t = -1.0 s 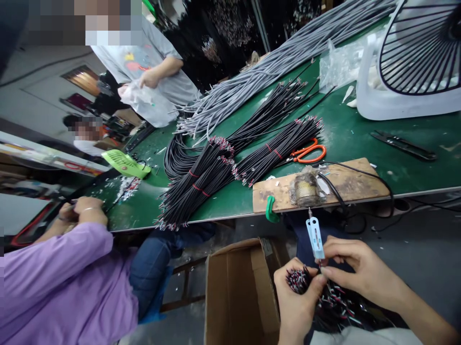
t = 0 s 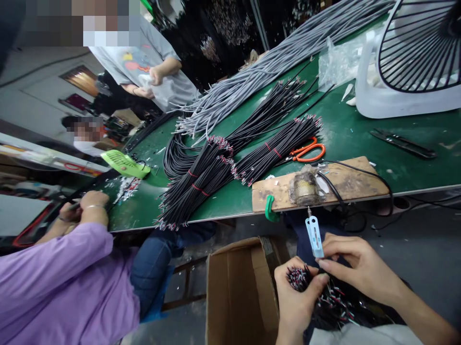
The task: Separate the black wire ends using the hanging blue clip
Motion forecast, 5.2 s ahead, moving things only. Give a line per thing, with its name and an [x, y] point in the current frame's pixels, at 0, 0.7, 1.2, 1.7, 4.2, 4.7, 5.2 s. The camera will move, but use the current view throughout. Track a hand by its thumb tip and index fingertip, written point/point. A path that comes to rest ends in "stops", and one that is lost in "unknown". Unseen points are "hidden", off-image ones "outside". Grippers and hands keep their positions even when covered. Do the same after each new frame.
bundle of black wires with red and white tips: [308, 288] [308, 287] [305, 286] [305, 287] [314, 292] [298, 299] [299, 290]
left hand: [324, 273]/[316, 279] [321, 270]/[318, 277] [317, 267]/[312, 265] [318, 273]/[320, 277] [334, 285]/[329, 285] [312, 281]/[311, 288] [315, 283]/[314, 286]

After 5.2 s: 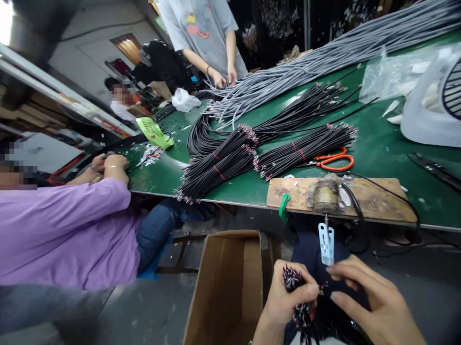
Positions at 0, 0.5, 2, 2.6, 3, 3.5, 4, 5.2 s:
bundle of black wires with red and white tips: [297, 292] [301, 292] [307, 297] [312, 300] [304, 298] [308, 300] [306, 298] [298, 293]
left hand: [316, 290]/[312, 294] [321, 288]/[315, 284] [316, 282]/[310, 282] [326, 289]/[313, 280] [315, 282]/[313, 285] [321, 283]/[319, 292] [322, 283]/[318, 290] [323, 284]/[317, 283]
right hand: [330, 294]/[327, 280] [330, 251]/[327, 268] [330, 304]/[321, 297] [323, 275]/[325, 285] [331, 271]/[332, 280] [329, 278]/[328, 287] [326, 277]/[324, 285] [327, 232]/[321, 249]

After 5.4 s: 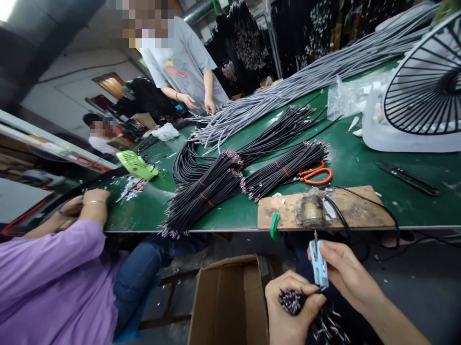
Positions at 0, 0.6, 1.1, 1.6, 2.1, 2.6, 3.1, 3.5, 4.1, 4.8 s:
bundle of black wires with red and white tips: [301, 309] [305, 318] [311, 322] [309, 324] [305, 320] [301, 315] [302, 305] [304, 316] [307, 321] [307, 320]
left hand: [323, 296]/[318, 298] [326, 307]/[322, 314] [324, 304]/[315, 306] [322, 305]/[314, 308] [316, 303]/[315, 313] [320, 302]/[316, 301] [321, 293]/[319, 297] [325, 305]/[323, 310] [316, 308]/[301, 301] [319, 312]/[304, 305]
right hand: [317, 245]/[312, 263] [327, 272]/[325, 281] [322, 290]/[325, 307] [324, 287]/[327, 302] [318, 297]/[321, 303] [312, 247]/[316, 260] [322, 238]/[312, 253] [329, 268]/[325, 282] [330, 301]/[325, 312] [319, 302]/[319, 304]

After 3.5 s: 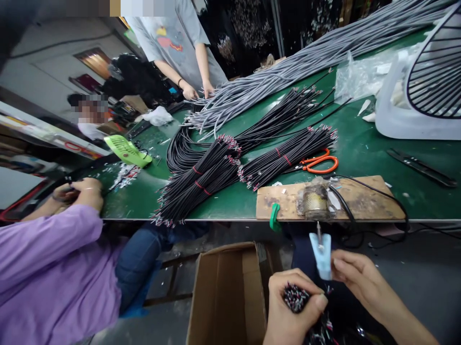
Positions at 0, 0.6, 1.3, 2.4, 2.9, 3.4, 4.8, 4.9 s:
bundle of black wires with red and white tips: [304, 307] [306, 310] [306, 309] [301, 305] [296, 302] [301, 308] [310, 314] [304, 308]
left hand: [327, 297]/[323, 301] [315, 296]/[299, 289] [319, 301]/[303, 293] [313, 293]/[309, 299] [306, 287]/[303, 291] [318, 297]/[309, 296] [326, 301]/[309, 294] [318, 291]/[308, 292]
right hand: [330, 260]/[325, 272] [331, 292]/[325, 303] [319, 293]/[319, 295] [318, 289]/[309, 286] [321, 287]/[315, 279] [325, 264]/[323, 278] [322, 282]/[328, 297] [324, 278]/[330, 296]

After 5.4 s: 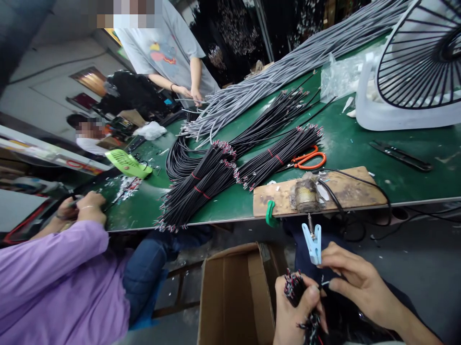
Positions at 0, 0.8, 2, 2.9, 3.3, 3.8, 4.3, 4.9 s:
bundle of black wires with red and white tips: [302, 298] [304, 301] [299, 295] [306, 304] [314, 300] [302, 296] [308, 296] [305, 293]
left hand: [314, 285]/[312, 291] [328, 289]/[327, 292] [317, 281]/[316, 291] [330, 297]/[325, 299] [324, 288]/[310, 279] [314, 279]/[310, 283] [327, 285]/[318, 289] [324, 285]/[312, 286]
right hand: [326, 279]/[317, 274] [321, 244]/[317, 262] [322, 264]/[317, 273] [327, 274]/[327, 289] [310, 276]/[318, 285] [324, 274]/[325, 279] [318, 277]/[320, 284] [317, 274]/[320, 285]

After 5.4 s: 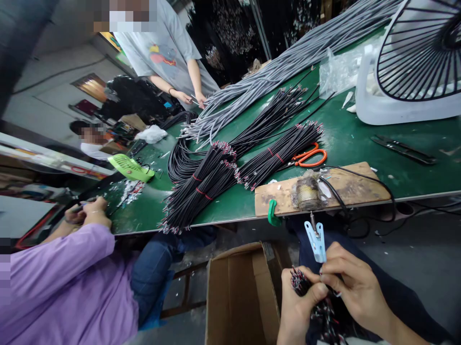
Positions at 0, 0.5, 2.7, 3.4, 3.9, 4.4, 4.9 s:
left hand: [322, 285]/[310, 280] [311, 276]/[309, 283] [313, 280]/[307, 285] [336, 296]/[315, 287] [319, 291]/[315, 297] [320, 273]/[320, 286] [328, 284]/[322, 282]
right hand: [322, 273]/[322, 283] [321, 267]/[320, 271] [325, 289]/[316, 294] [327, 276]/[329, 286] [329, 276]/[324, 280] [325, 267]/[328, 278] [326, 251]/[325, 266]

